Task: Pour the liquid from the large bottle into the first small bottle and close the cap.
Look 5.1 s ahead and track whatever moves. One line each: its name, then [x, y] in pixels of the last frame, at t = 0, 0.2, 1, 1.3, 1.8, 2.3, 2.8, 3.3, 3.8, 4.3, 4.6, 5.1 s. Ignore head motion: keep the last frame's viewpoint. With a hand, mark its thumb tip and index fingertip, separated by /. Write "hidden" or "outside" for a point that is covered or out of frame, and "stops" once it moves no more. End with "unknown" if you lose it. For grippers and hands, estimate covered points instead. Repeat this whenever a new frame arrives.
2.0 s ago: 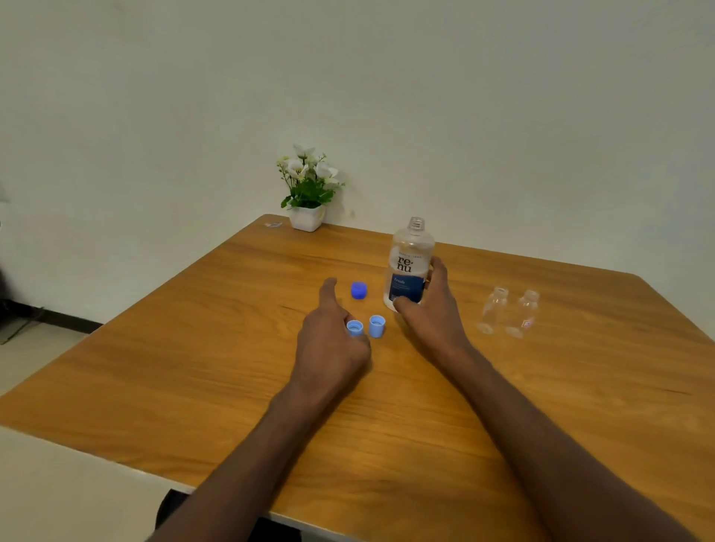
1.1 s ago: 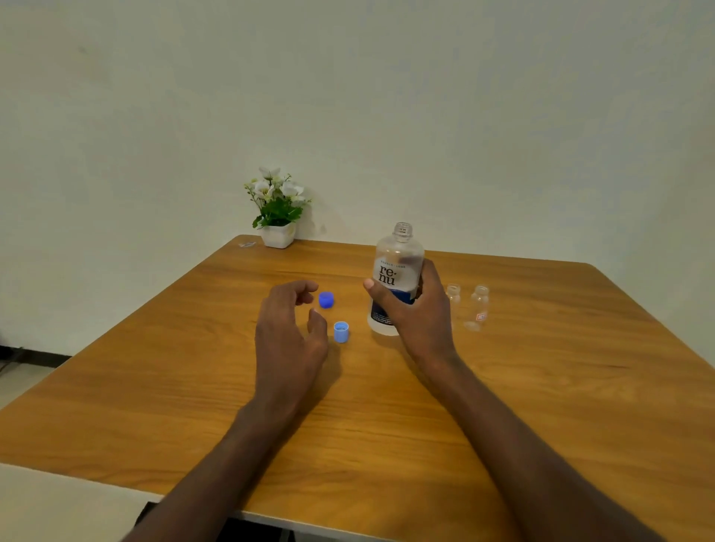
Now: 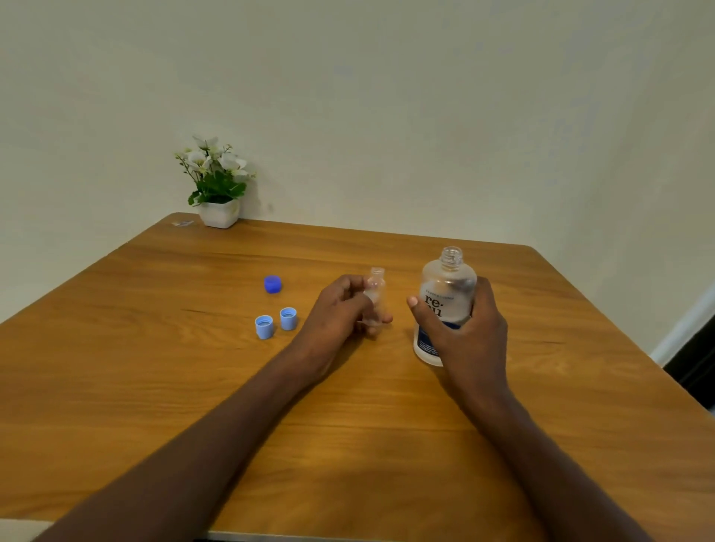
large clear Renu bottle with blue label: [445, 306] [438, 308] [371, 271] [348, 263] [351, 266] [343, 267] [347, 265] [349, 264] [350, 262] [350, 260] [355, 255] [357, 256]
small clear plastic bottle: [373, 296] [353, 296] [313, 261] [300, 261] [293, 261] [287, 271] [294, 278] [298, 278] [297, 279] [299, 277] [305, 275] [311, 281]
left hand: [371, 298]/[377, 285] [368, 301]/[371, 289] [329, 272]/[310, 240] [316, 271]/[298, 238] [309, 269]/[290, 244] [303, 278]/[291, 263] [311, 288]/[298, 269] [314, 290]/[300, 271] [315, 290]/[301, 270] [315, 287]/[302, 265] [327, 285]/[309, 260] [330, 291]/[312, 265]
right hand: [417, 297]/[450, 274] [408, 301]/[444, 274] [340, 270]/[378, 238] [321, 274]/[361, 237] [332, 282]/[361, 237] [331, 286]/[352, 239] [339, 287]/[352, 236] [346, 289]/[353, 234] [352, 286]/[353, 231] [353, 285]/[352, 229] [357, 279]/[358, 223] [361, 282]/[358, 226]

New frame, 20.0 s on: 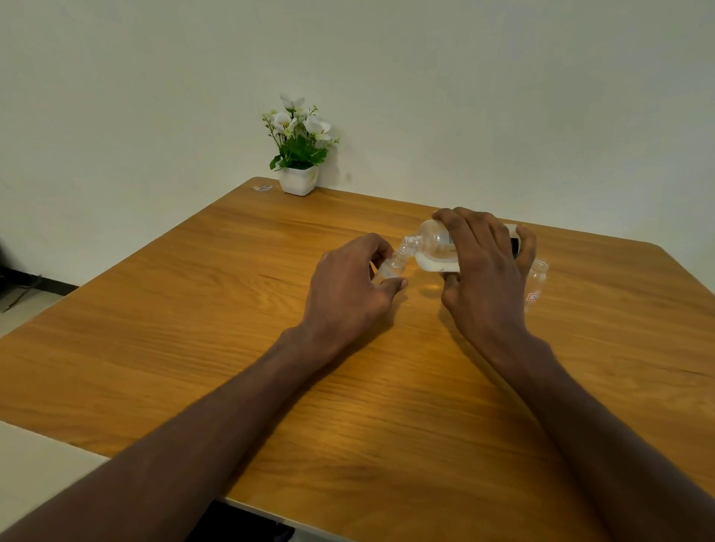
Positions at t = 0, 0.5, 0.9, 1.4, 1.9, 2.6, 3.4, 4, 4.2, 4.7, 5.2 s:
large clear Renu bottle with blue label: [444, 246] [443, 245] [443, 245] [442, 245] [441, 241] [447, 240] [474, 216] stops
small clear plastic bottle: [391, 268] [390, 268] [390, 268] [391, 266] [390, 264] [374, 249] [368, 250] [355, 244] [356, 244] [384, 259] [406, 276]
light blue bottle cap: hidden hidden hidden hidden hidden [364, 302] [364, 302] [361, 299] [386, 272] [423, 239] [422, 242]
left hand: [410, 278]/[393, 254] [411, 279]/[394, 252] [411, 279]/[394, 252] [411, 278]/[393, 253] [411, 274]/[391, 248] [392, 249]/[372, 224] [384, 245]/[366, 220] [370, 239]/[349, 210] [373, 240]/[351, 213] [399, 260]/[382, 226] [421, 282]/[410, 245]
right hand: [449, 277]/[444, 212] [449, 277]/[444, 212] [449, 277]/[443, 212] [446, 278]/[444, 212] [437, 273]/[447, 209] [415, 255]/[462, 207] [438, 233]/[472, 192] [358, 302]/[353, 272] [379, 278]/[376, 252] [428, 248]/[425, 221] [427, 243]/[420, 216]

